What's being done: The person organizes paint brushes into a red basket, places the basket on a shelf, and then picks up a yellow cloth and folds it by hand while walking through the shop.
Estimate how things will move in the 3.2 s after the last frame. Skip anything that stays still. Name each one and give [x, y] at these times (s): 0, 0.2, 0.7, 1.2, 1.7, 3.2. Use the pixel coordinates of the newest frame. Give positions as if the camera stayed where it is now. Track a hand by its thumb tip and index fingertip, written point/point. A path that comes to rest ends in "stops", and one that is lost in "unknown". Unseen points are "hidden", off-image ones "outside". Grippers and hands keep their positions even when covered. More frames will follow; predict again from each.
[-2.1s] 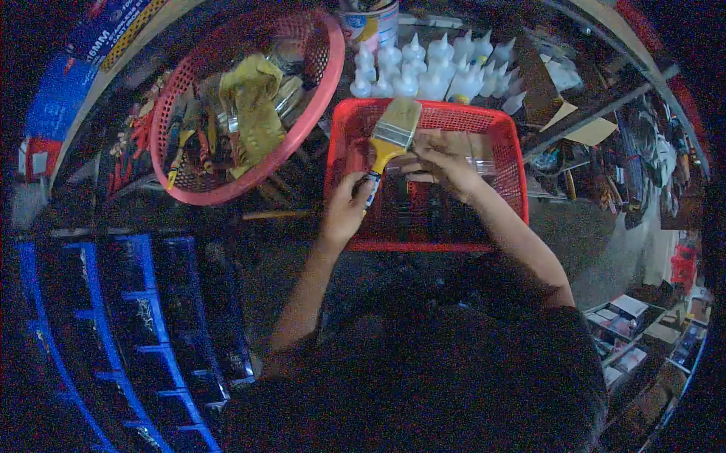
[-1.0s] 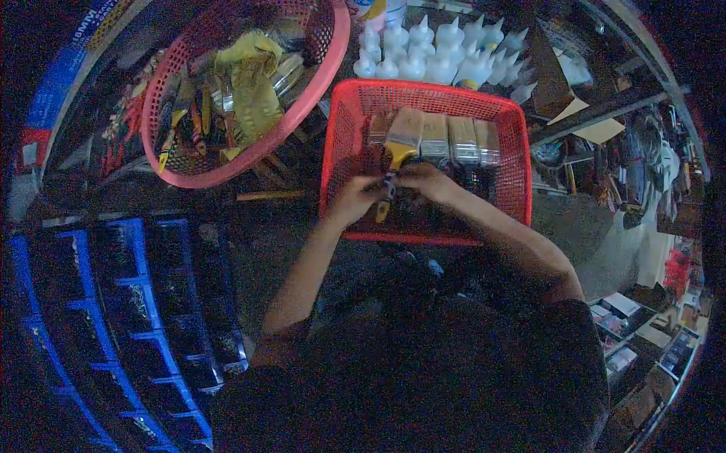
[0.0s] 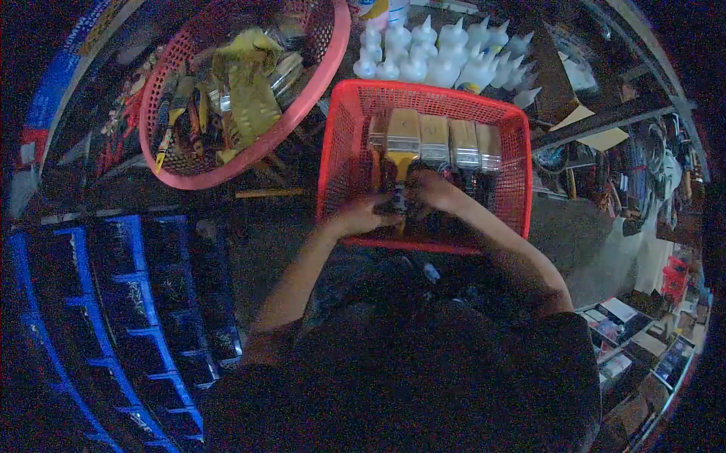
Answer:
left hand: [402, 222]/[399, 201] [401, 221]/[402, 199] [404, 217]/[405, 200] [407, 134]/[413, 138] [409, 141]/[399, 146] [196, 197]/[189, 180]
right hand: [401, 193]/[402, 189] [400, 193]/[402, 188] [400, 191]/[404, 180] [398, 191]/[409, 167] [397, 193]/[405, 172] [383, 156]/[371, 142]

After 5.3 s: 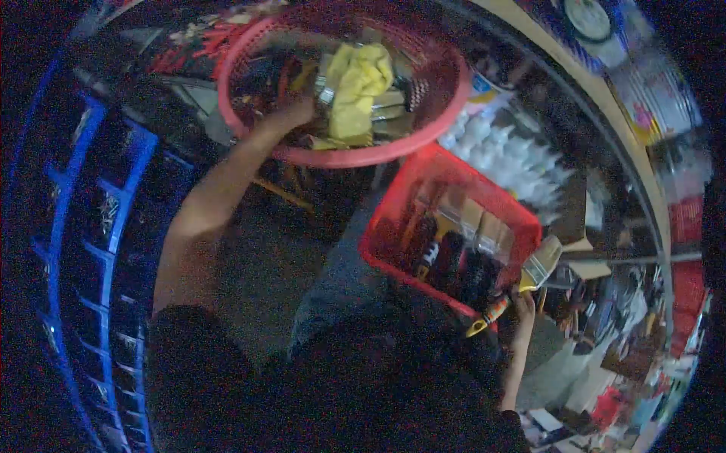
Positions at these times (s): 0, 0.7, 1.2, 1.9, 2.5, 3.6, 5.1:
yellow paint brush with orange-labelled grip: [520, 288] [508, 245] [481, 199] [492, 212] [482, 218] [485, 222] [432, 211]
narrow paint brush with orange and green handle: hidden [324, 126] [437, 220] [411, 214] [406, 211] hidden hidden
left hand: [327, 100]/[316, 69] [338, 121]/[337, 118] [441, 228]/[434, 222] [420, 204]/[419, 204] [418, 207]/[415, 207] [413, 195]/[409, 195] [439, 181]/[433, 179]
right hand: [516, 292]/[514, 292] [502, 257]/[499, 251] [475, 197]/[472, 196] [487, 215]/[484, 213] [477, 222]/[474, 218] [479, 225]/[474, 220] [445, 249]/[432, 245]

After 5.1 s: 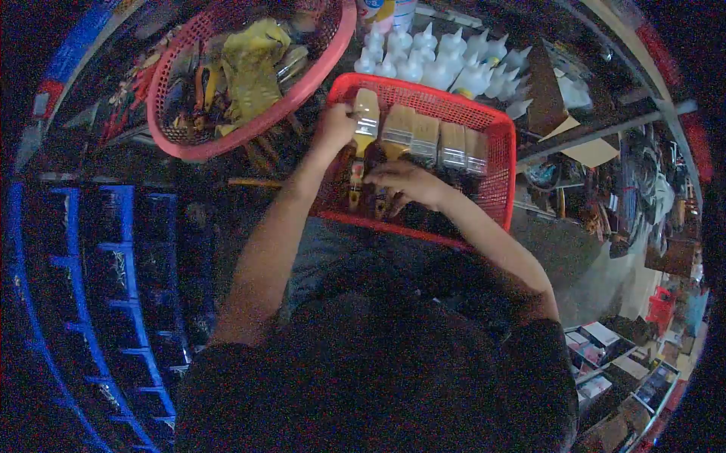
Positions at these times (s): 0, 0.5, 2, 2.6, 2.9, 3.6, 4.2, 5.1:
yellow paint brush with orange-labelled grip: [361, 145] [397, 143] [453, 169] hidden hidden [456, 170] stops
left hand: [361, 112]/[357, 113] [398, 112]/[390, 113] [425, 143]/[422, 144] [215, 124]/[223, 116] [199, 95]/[196, 86] [223, 83]/[215, 83] [234, 77]/[224, 71] [255, 92]/[251, 71]
right hand: [377, 179]/[369, 179] [398, 154]/[400, 163] [452, 205]/[448, 199] [402, 162]/[413, 146] [290, 119]/[290, 111] [293, 83]/[284, 63] [297, 93]/[284, 78] [276, 66]/[281, 61]

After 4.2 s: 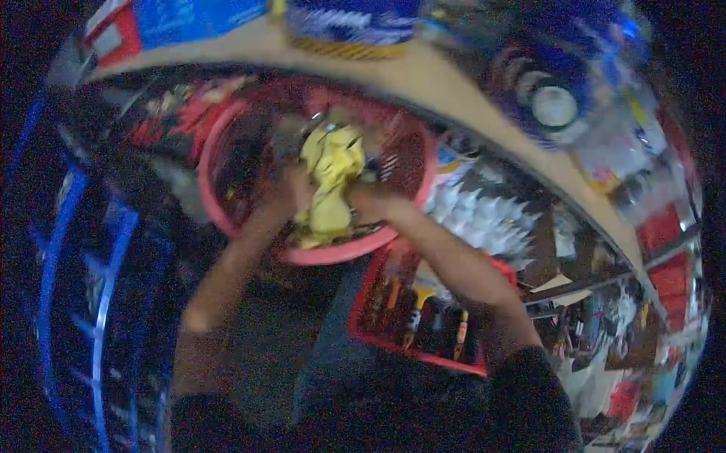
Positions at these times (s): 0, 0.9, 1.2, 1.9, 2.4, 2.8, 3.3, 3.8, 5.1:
narrow orange paint brush: hidden [359, 189] [382, 194] [433, 296] [406, 272] [403, 277] hidden hidden hidden
left hand: [318, 183]/[306, 169] [346, 217]/[345, 191] [356, 202]/[346, 168] [435, 320]/[428, 310] [412, 277]/[414, 266] [421, 264]/[421, 248] [428, 289]/[415, 282] [259, 201]/[249, 193] [292, 264]/[295, 256]
right hand: [361, 221]/[350, 200] [370, 198]/[372, 193] [413, 191]/[406, 183] [450, 299]/[445, 295] [444, 279]/[440, 270] [440, 284]/[442, 271] [439, 277]/[433, 263] [392, 198]/[380, 187] [392, 200]/[377, 192]

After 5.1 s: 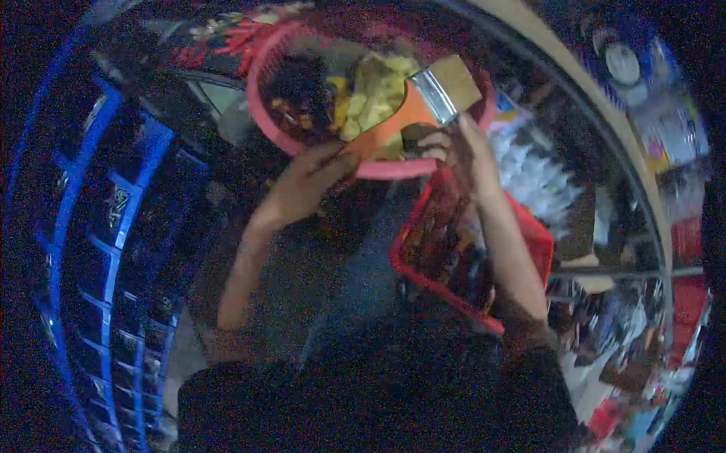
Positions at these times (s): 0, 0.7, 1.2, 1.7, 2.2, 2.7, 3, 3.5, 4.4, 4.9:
wide orange paint brush: [411, 111] [549, 257] [515, 244] [495, 251] [493, 247] [471, 229] [478, 227] [474, 236] stops
wide plain yellow paint brush: [338, 86] [338, 86] [338, 86] [338, 86] [338, 86] [338, 86] [338, 86] [338, 86] [355, 64] [365, 52]
left hand: [348, 164]/[351, 159] [516, 295]/[510, 285] [491, 287]/[486, 278] [463, 286]/[456, 279] [479, 285]/[469, 279] [462, 262]/[460, 242] [474, 259]/[468, 241] [333, 107]/[335, 106] [337, 70]/[340, 69] [321, 61]/[320, 58]
right hand: [460, 119]/[443, 112] [585, 245]/[581, 238] [516, 263]/[513, 257] [494, 273]/[491, 270] [495, 268]/[492, 263] [473, 240]/[465, 238] [488, 241]/[476, 240] [454, 146]/[451, 139] [328, 93]/[318, 98] [362, 100]/[357, 92]

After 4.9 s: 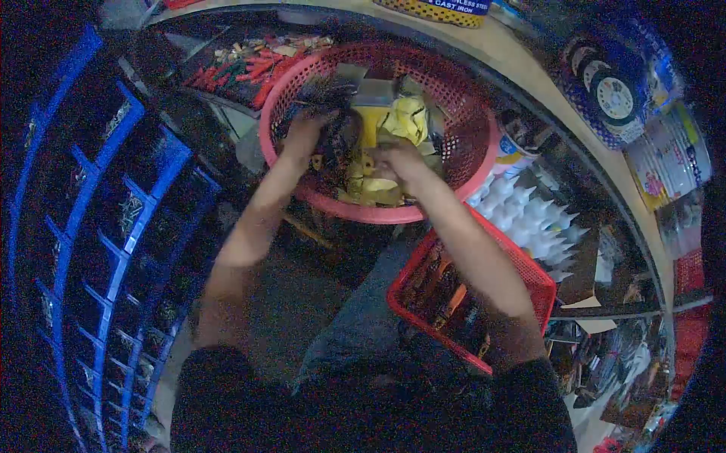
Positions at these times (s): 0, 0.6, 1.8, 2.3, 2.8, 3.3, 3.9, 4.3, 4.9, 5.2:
wide plain yellow paint brush: [371, 114] [541, 238] [535, 303] [546, 310] [545, 313] [515, 294] [483, 275] [498, 284] [504, 289] [484, 274]
large paint brush with dark green handle: [331, 104] [389, 197] [412, 190] [438, 222] [429, 220] [462, 244] [446, 243] [454, 247] [464, 254] [449, 250]
left hand: [335, 114]/[334, 109] [384, 241]/[377, 224] [397, 229]/[390, 209] [417, 265]/[413, 242] [410, 267]/[405, 248] [433, 284]/[437, 261] [420, 284]/[423, 263] [426, 289]/[429, 266] [433, 293]/[437, 272] [422, 290]/[423, 269]
right hand: [370, 152]/[366, 143] [518, 281]/[520, 266] [518, 338]/[523, 326] [527, 342]/[530, 332] [528, 341]/[527, 339] [499, 323]/[497, 317] [466, 297]/[464, 287] [481, 310]/[480, 303] [492, 313]/[487, 310] [467, 292]/[464, 289]

